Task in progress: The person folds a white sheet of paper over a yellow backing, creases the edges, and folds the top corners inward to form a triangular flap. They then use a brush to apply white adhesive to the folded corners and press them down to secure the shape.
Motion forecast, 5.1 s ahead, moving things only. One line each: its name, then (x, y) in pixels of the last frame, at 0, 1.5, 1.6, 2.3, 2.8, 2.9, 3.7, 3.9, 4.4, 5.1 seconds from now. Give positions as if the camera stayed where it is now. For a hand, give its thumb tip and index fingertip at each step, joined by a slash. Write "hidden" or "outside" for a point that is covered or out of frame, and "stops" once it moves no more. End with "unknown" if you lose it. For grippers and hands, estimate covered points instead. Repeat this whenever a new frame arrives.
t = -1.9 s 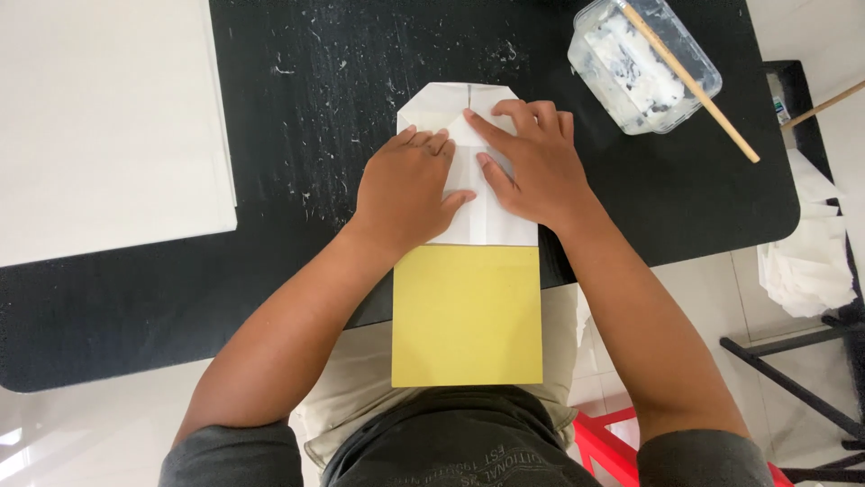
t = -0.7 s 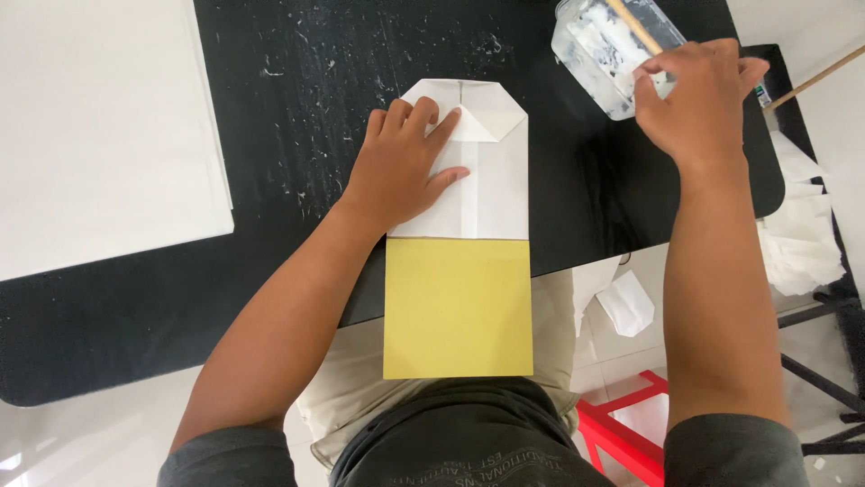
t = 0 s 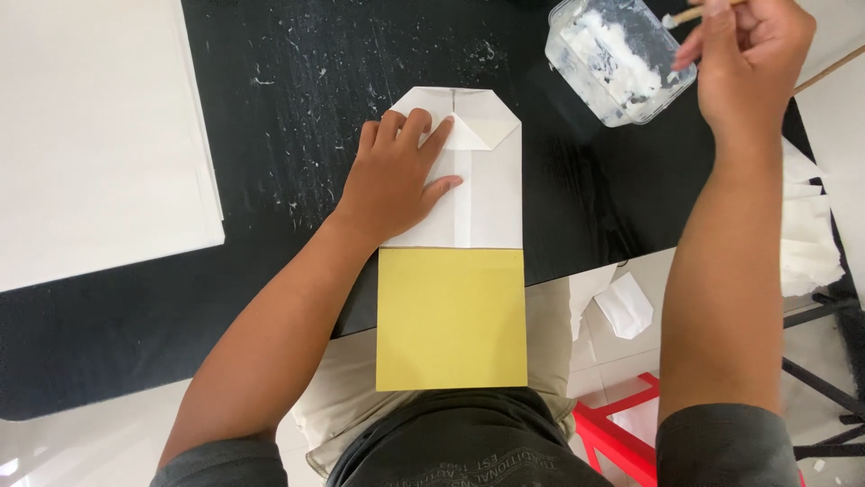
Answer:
wooden-handled glue brush: (743, 3) (715, 36) (720, 36) (700, 37) (695, 38) (695, 36) (699, 36) (700, 35) (705, 37) (762, 42)
left hand: (457, 179)/(444, 121) (455, 176)/(436, 136) (456, 177)/(436, 135) (455, 177)/(436, 134) (456, 176)/(435, 134) (455, 176)/(435, 134) (456, 176)/(436, 135) (455, 175)/(436, 135) (455, 177)/(434, 136) (448, 164)/(441, 104)
right hand: outside/(693, 19) (696, 34)/(671, 40) (697, 35)/(672, 39) (684, 38)/(668, 49) (684, 40)/(665, 50) (681, 41)/(661, 52) (685, 34)/(667, 44) (689, 36)/(670, 44) (703, 35)/(681, 41) (773, 24)/(759, 36)

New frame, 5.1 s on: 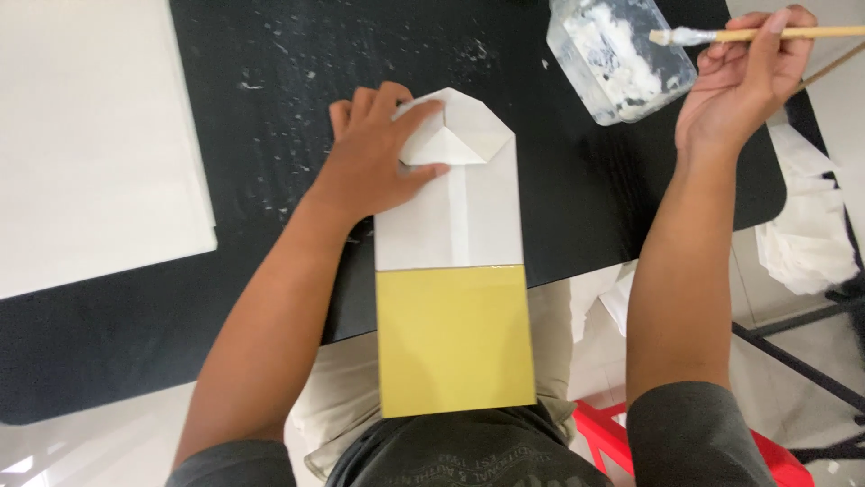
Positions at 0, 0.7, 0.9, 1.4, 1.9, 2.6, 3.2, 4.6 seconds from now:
wooden-handled glue brush: (770, 34) outside (518, 18) (492, 36) (501, 31) (508, 37) (540, 29) (523, 29)
left hand: (443, 165)/(435, 104) (480, 184)/(461, 109) stops
right hand: (782, 14)/(767, 26) outside (462, 38)/(467, 29) (450, 53)/(449, 52) (449, 51)/(449, 53) (448, 61)/(451, 63) (450, 61)/(456, 64) (485, 41)/(482, 44)

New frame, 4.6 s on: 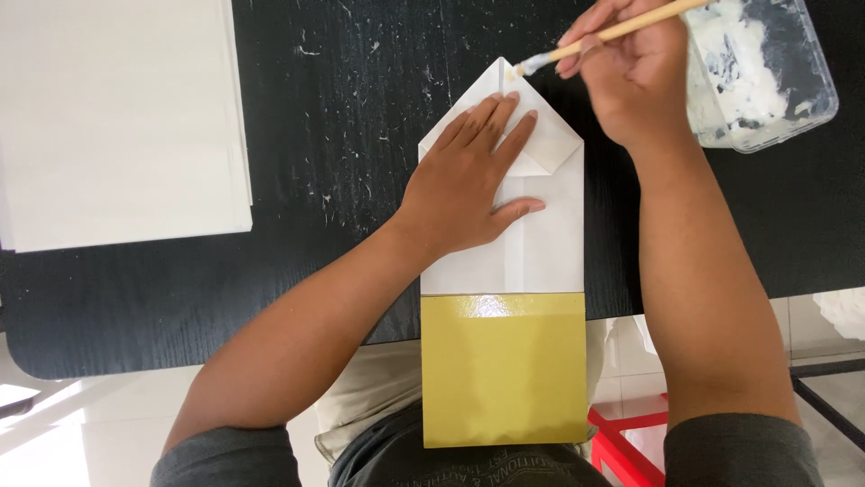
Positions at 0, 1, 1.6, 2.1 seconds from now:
wooden-handled glue brush: (635, 24) (844, 65) (821, 78) (763, 64)
left hand: (544, 203)/(532, 117) (522, 173)/(514, 134) (498, 147)/(455, 77) (505, 144)/(466, 78)
right hand: (583, 33)/(578, 36) (842, 27)/outside (812, 60)/(759, 24) (761, 63)/(750, 41)

